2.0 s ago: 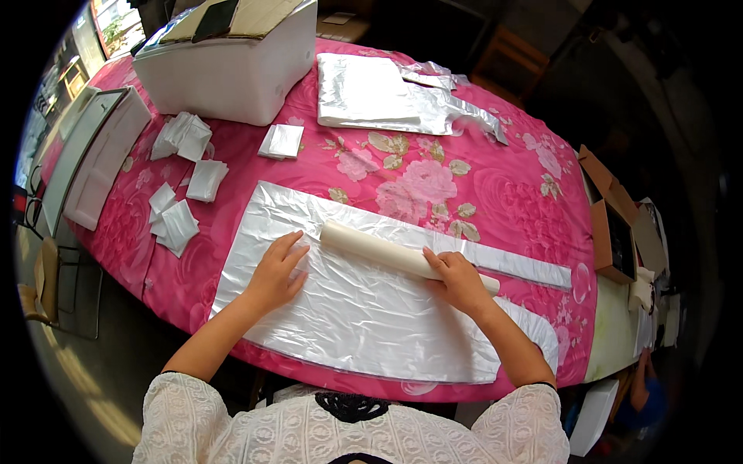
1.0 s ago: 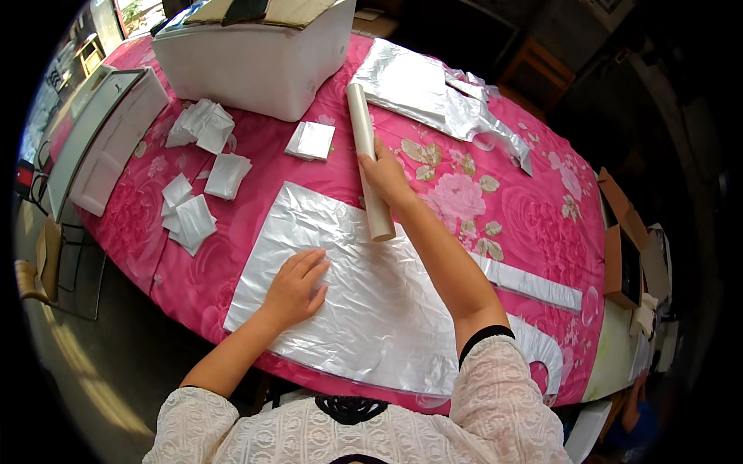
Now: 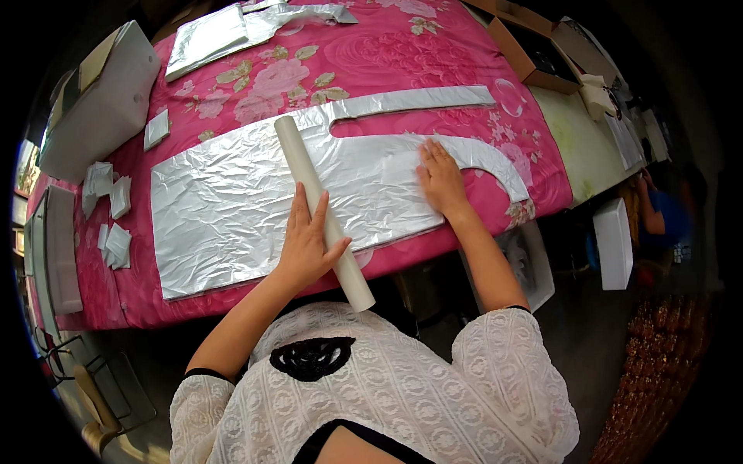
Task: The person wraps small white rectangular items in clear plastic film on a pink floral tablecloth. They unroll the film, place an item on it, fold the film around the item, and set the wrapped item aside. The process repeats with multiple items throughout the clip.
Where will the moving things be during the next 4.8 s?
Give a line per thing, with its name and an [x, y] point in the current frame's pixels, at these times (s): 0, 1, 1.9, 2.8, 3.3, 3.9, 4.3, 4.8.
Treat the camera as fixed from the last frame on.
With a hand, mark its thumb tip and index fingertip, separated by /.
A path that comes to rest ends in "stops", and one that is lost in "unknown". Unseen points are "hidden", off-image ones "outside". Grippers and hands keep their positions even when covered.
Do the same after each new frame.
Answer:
white roller tube: [319, 211] [342, 209] stops
thin translucent plastic apron: [334, 191] [289, 205] [297, 194] [275, 201] [281, 208] [312, 208] [314, 197] [310, 192]
left hand: [343, 241]/[326, 193] [204, 241]/[209, 243] [324, 215]/[317, 182] [265, 222]/[267, 232] [274, 243]/[264, 236] [207, 245]/[204, 238] [178, 238]/[171, 220] [325, 212]/[319, 180]
right hand: [420, 170]/[424, 149] [341, 285]/[366, 264] [353, 287]/[371, 284] [264, 242]/[269, 229] [286, 238]/[288, 236] [451, 165]/[453, 164] [491, 184]/[492, 180] [356, 271]/[376, 259]

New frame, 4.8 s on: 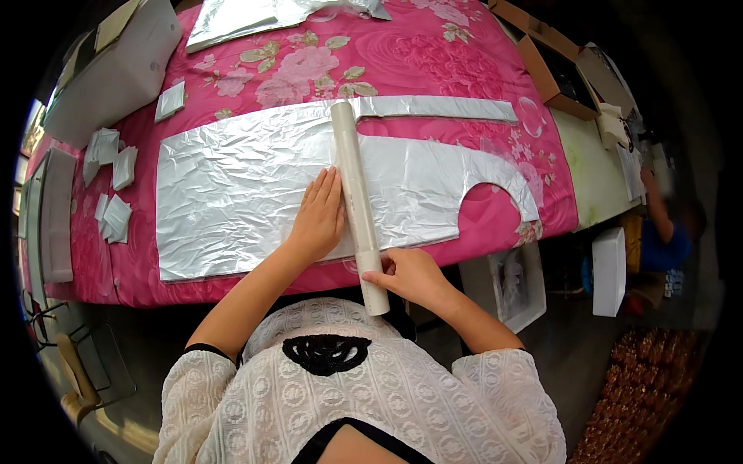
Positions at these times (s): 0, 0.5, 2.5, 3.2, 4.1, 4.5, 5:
white roller tube: [359, 206] [347, 211] [362, 204] [240, 218] [187, 211] [209, 141] [280, 129]
thin translucent plastic apron: [325, 186] [336, 194] [311, 181] [216, 207] [176, 190] [210, 106] [278, 86]
left hand: [338, 207]/[336, 174] [331, 210]/[329, 176] [347, 212]/[340, 174] [172, 280]/[161, 260] [224, 306]/[199, 277] [207, 308]/[238, 241] [296, 249]/[298, 217]
right hand: [365, 271]/[384, 260] [333, 121]/[341, 137] [356, 222]/[343, 190] [233, 256]/[215, 245] [168, 219]/[191, 170] [180, 163]/[181, 137] [244, 117]/[252, 101]

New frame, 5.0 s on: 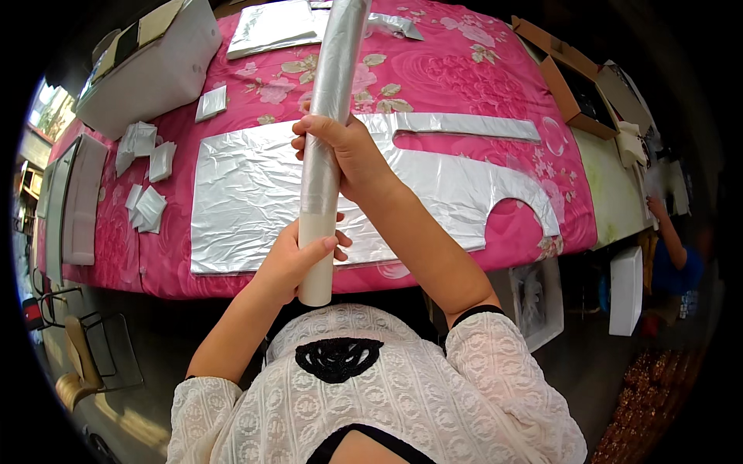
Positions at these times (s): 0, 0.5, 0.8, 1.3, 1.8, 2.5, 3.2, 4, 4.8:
white roller tube: [325, 139] [329, 163] [330, 171] [332, 189] [309, 263] [308, 279] [313, 267] [342, 192] [391, 194]
thin translucent plastic apron: [331, 99] [335, 119] [334, 127] [343, 137] [327, 230] [324, 245] [419, 180] [356, 168] [348, 207]
left hand: [341, 248]/[340, 221] [338, 260]/[344, 228] [338, 253]/[345, 220] [311, 214]/[320, 207] [305, 294]/[301, 291] [306, 310]/[295, 304] [276, 308]/[271, 286] [354, 290]/[353, 234] [363, 295]/[369, 250]
right hand: [301, 123]/[303, 111] [308, 144]/[308, 136] [304, 156]/[310, 150] [307, 197]/[320, 194] [390, 128]/[386, 132] [361, 181]/[363, 185] [471, 135]/[470, 138] [373, 122]/[378, 108] [417, 215]/[405, 184]

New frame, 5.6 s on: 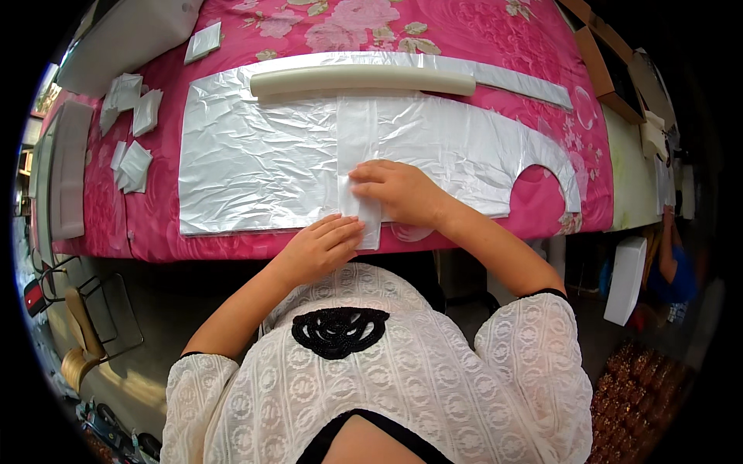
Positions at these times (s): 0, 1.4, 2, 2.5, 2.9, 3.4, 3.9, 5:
thin translucent plastic apron: [359, 157] [360, 134] [359, 134] [361, 134] [360, 164] [361, 178] [361, 182] [353, 157]
left hand: [350, 252]/[359, 238] [333, 151]/[327, 132] [379, 197]/[358, 146] [349, 175]/[354, 141] [351, 219]/[362, 196] [344, 216]/[360, 200] [340, 208]/[356, 197] [343, 177]/[315, 142]
right hand: [379, 196]/[354, 186] [373, 152]/[380, 165] [376, 161]/[383, 133] [385, 153]/[367, 133] [385, 186]/[373, 182] [384, 199]/[372, 192] [388, 200]/[371, 193] [368, 164]/[382, 175]

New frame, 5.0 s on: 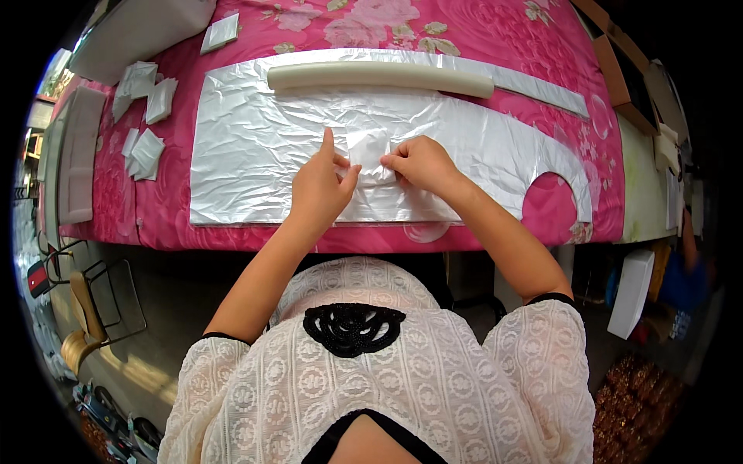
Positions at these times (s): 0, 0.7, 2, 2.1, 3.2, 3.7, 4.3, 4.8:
white roller tube: [381, 77] [381, 77] [381, 77] [381, 77] [388, 80] [395, 137] [433, 163] [430, 165]
thin translucent plastic apron: [369, 154] [378, 158] [304, 210] [304, 204] [234, 29] stops
thin translucent plastic apron: [395, 137] [395, 137] [395, 137] [395, 137] [395, 137] [395, 137] [467, 159] [354, 145]
left hand: [358, 173]/[331, 137] [401, 203]/[367, 132] [294, 225]/[291, 215] [293, 206]/[291, 193] [262, 141]/[251, 105] [409, 193]/[410, 142] [437, 211]/[438, 171] [234, 167]/[234, 169]
right hand: [383, 161]/[397, 173] [390, 178]/[403, 178] [316, 201]/[319, 197] [322, 196]/[323, 194] [428, 104]/[438, 72] [450, 176]/[459, 145] [518, 167]/[528, 169] [413, 252]/[433, 228]

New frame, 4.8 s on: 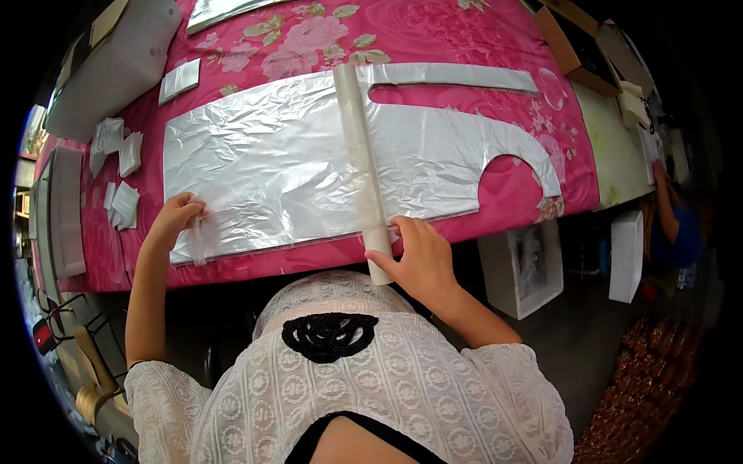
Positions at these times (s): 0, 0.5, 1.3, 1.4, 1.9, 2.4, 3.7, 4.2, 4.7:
white roller tube: [365, 174] [366, 174] [365, 167] [365, 167] [365, 167] [368, 173] [175, 218] [212, 177] [242, 181]
thin translucent plastic apron: [308, 168] [290, 163] [299, 159] [296, 158] [280, 162] [273, 165] [178, 177] [215, 141] [253, 148]
left hand: [203, 206]/[204, 208] [321, 178]/[325, 145] [347, 196]/[347, 148] [348, 195]/[347, 149] [357, 191]/[352, 149] [361, 193]/[351, 149] [202, 297]/[219, 272] [267, 269]/[267, 250] [283, 250]/[276, 238]
right hand: [371, 259]/[389, 233] [373, 268]/[389, 262] [388, 68]/[374, 76] [415, 59]/[400, 59] [185, 215]/[188, 179] [393, 192]/[374, 163] [168, 199]/[186, 145] [214, 188]/[226, 188] [272, 220]/[281, 211]

